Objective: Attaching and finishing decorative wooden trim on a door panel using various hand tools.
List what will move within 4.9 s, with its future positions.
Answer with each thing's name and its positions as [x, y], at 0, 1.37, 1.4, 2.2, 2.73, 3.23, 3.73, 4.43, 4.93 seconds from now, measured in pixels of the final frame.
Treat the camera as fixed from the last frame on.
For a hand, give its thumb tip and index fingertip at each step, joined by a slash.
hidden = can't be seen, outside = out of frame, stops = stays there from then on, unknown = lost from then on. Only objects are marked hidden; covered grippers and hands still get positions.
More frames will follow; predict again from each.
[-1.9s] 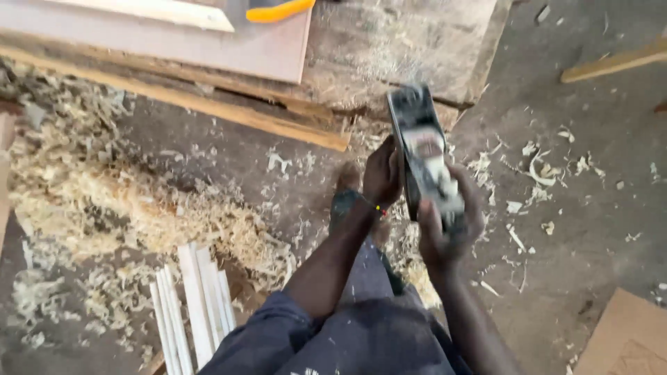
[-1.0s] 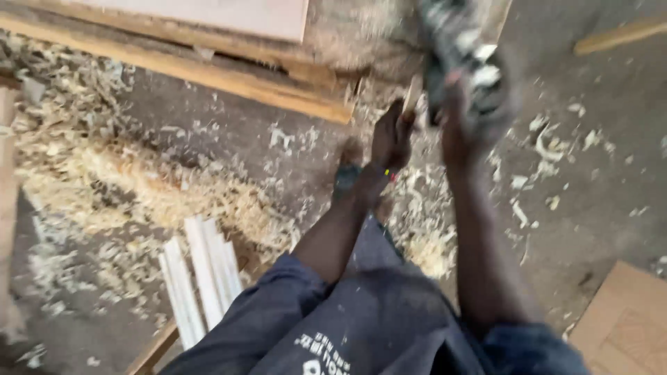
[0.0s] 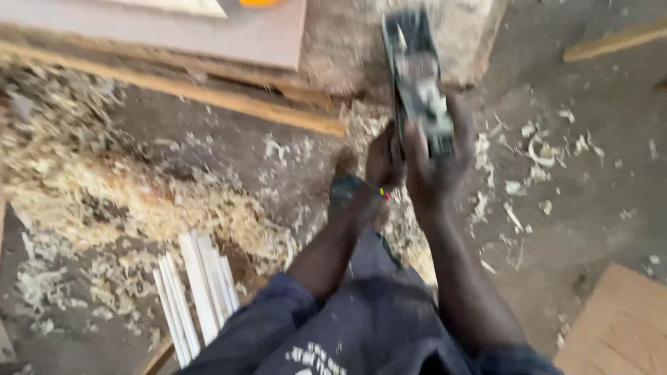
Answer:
dark metal hand plane: [419, 89] [428, 25] stops
pale wooden trim strip: hidden [383, 205] [380, 194] [304, 130] outside outside outside outside [229, 8]
hand saw with orange and black handle: [261, 3] [261, 3] [261, 3] [261, 3] outside outside outside outside outside
left hand: [398, 143]/[407, 133] [332, 147]/[384, 147] [329, 144]/[379, 140] outside/[206, 14] outside outside outside [215, 19]/[223, 31] [215, 32]/[225, 36]
right hand: [417, 151]/[449, 119] [398, 214]/[399, 191] [398, 224]/[398, 200] [352, 185]/[349, 174] [343, 19]/[333, 24] outside outside [222, 44]/[220, 2] outside

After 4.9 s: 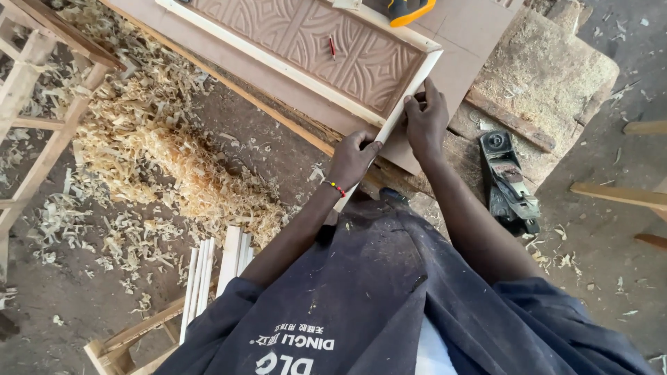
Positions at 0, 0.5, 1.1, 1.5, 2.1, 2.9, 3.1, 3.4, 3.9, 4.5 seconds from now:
pale wooden trim strip: [389, 127] [390, 122] [392, 121] [393, 120] [395, 112] [389, 118] [394, 113] [394, 114] [390, 122] [391, 124]
short red pencil: [332, 46] [332, 46] [332, 46] [332, 46] [332, 46] [345, 50] [348, 51] [382, 98] [382, 108] [381, 108]
right hand: [409, 97]/[429, 78] [412, 89]/[430, 68] [415, 85]/[431, 60] [415, 84]/[429, 59] [413, 83]/[425, 56] [335, 51]/[330, 34] [353, 56]/[360, 61] [381, 91]/[380, 96] [381, 98]/[380, 104] [376, 101]/[377, 107]

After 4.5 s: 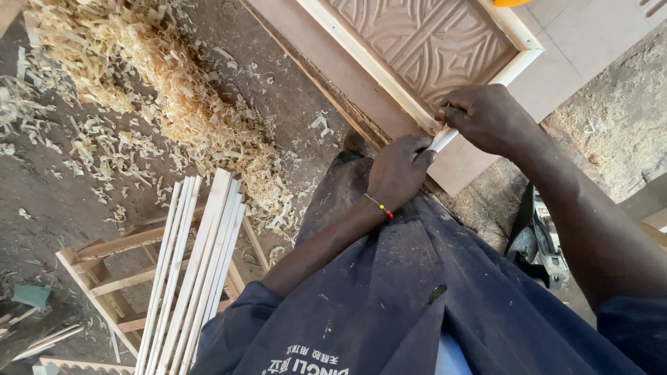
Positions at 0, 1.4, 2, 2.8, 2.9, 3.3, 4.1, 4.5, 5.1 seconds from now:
pale wooden trim strip: [446, 138] [310, 46] [168, 12] [408, 62] [437, 80] [474, 131] [517, 204] [518, 153] [511, 125]
short red pencil: [443, 117] hidden hidden hidden hidden [533, 191] hidden hidden hidden
steel try square with black stock: hidden outside outside [408, 65] [418, 114] [453, 213] [468, 256] [461, 208] [459, 177]
left hand: [435, 151]/[432, 140] [346, 92]/[343, 81] [203, 72]/[219, 59] [406, 91]/[417, 51] [433, 102]/[450, 86] [467, 153]/[469, 134] [508, 228]/[495, 241] [497, 177]/[485, 193] [489, 148]/[480, 172]
right hand: [442, 109]/[439, 116] [371, 39]/[355, 17] outside [487, 71]/[512, 60] [486, 113]/[520, 93] [503, 192]/[504, 187] [474, 236]/[486, 224] [481, 223]/[498, 214] [479, 211]/[494, 201]

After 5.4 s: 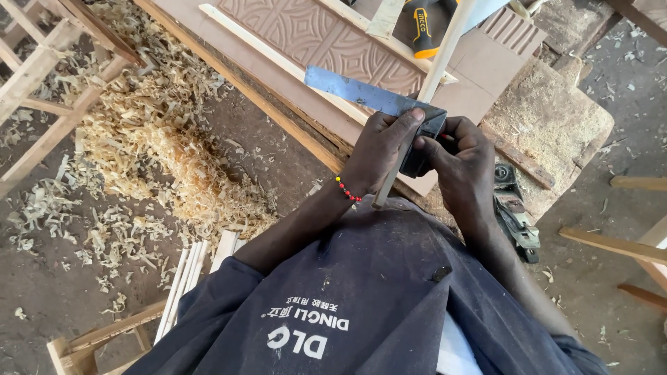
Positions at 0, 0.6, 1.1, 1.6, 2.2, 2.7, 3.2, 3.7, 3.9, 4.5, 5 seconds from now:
pale wooden trim strip: [425, 94] [429, 93] [434, 95] [438, 96] [461, 87] [453, 106] [465, 110] stops
short red pencil: hidden [437, 101] [430, 111] [459, 122] hidden hidden [459, 115] [468, 117] [469, 117] [467, 118] [451, 118]
steel try square with black stock: [386, 101] [384, 104] [385, 106] [390, 106] [517, 88] [482, 102] [449, 97] stops
left hand: [421, 109]/[424, 132] [430, 104]/[428, 136] [428, 112]/[431, 137] [433, 106]/[433, 130] [432, 119]/[437, 99] [423, 127]/[434, 104] [430, 134]/[444, 109] [431, 131]/[443, 108] [430, 131]/[443, 108] [428, 127]/[444, 110] [423, 124]/[446, 110]
right hand: [412, 136]/[423, 131] [449, 104]/[449, 97] [441, 108]/[436, 103] [468, 118]/[461, 114] [504, 135]/[511, 123] [464, 137]/[479, 120] [456, 136]/[452, 122] [455, 145]/[462, 122] [454, 144]/[462, 121] [473, 119]/[470, 114] [461, 116]/[458, 120]

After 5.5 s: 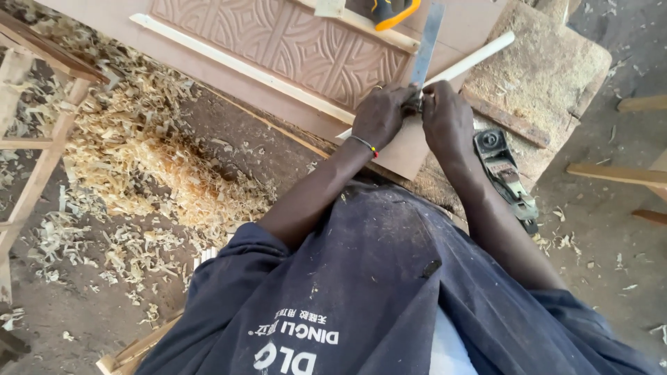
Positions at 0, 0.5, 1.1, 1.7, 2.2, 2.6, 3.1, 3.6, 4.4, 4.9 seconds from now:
dark metal hand plane: [505, 179] [505, 179] [505, 179] [505, 179] [505, 179] [505, 179] [511, 200] [512, 45] [456, 26] [456, 26]
pale wooden trim strip: [432, 82] [431, 86] [411, 49] [216, 82] [285, 58] [476, 115] [568, 203] [510, 7] [562, 162] [563, 154]
hand saw with orange and black handle: [396, 12] [396, 12] [396, 12] [396, 12] outside [640, 154] outside outside outside [595, 280]
short red pencil: hidden hidden [455, 83] [326, 51] stops
steel try square with black stock: [422, 63] [424, 65] [456, 61] [303, 58] stops
left hand: [409, 102]/[416, 92] [415, 102]/[416, 94] [377, 95]/[377, 67] [251, 114]/[246, 109] [323, 112]/[312, 88] [455, 159]/[454, 149] [511, 186]/[514, 189] [502, 42]/[506, 31] [525, 157]/[530, 155] [530, 161]/[537, 155]
right hand: [426, 95]/[426, 94] [430, 93]/[428, 95] [421, 110]/[434, 91] [355, 51]/[346, 47] [395, 29]/outside [588, 187]/[579, 197] [666, 324]/outside [633, 301]/[636, 315] [557, 298]/[585, 305] [478, 290]/[470, 293]

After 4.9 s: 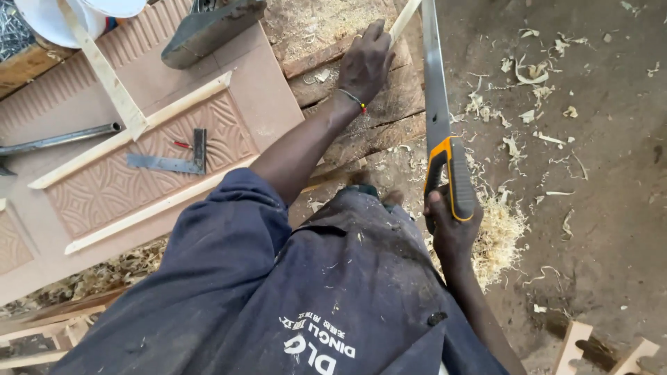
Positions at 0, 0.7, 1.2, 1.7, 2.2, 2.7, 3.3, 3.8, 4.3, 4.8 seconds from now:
pale wooden trim strip: [402, 21] [398, 38] [391, 34] [391, 34] [397, 30] [397, 31] [399, 25] [398, 23] [394, 22] [400, 19]
hand saw with orange and black handle: [439, 115] [450, 155] [449, 165] [445, 154] [450, 154] [449, 140] [452, 93] [443, 78] [439, 82] [439, 90]
left hand: [391, 52]/[388, 43] [392, 44]/[390, 51] [382, 40]/[383, 41] [381, 35]/[386, 40] [382, 33]/[393, 22] [385, 34]/[395, 18] [382, 45]/[394, 33] [381, 43]/[393, 30] [375, 41]/[388, 32] [380, 37]/[392, 27]
right hand: [433, 194]/[432, 202] [430, 210]/[434, 204] [416, 212]/[430, 184] [415, 206]/[424, 196] [420, 207]/[438, 176] [421, 192]/[437, 160] [413, 136]/[421, 123] [409, 124]/[420, 91] [408, 130]/[418, 96] [399, 142]/[422, 110]

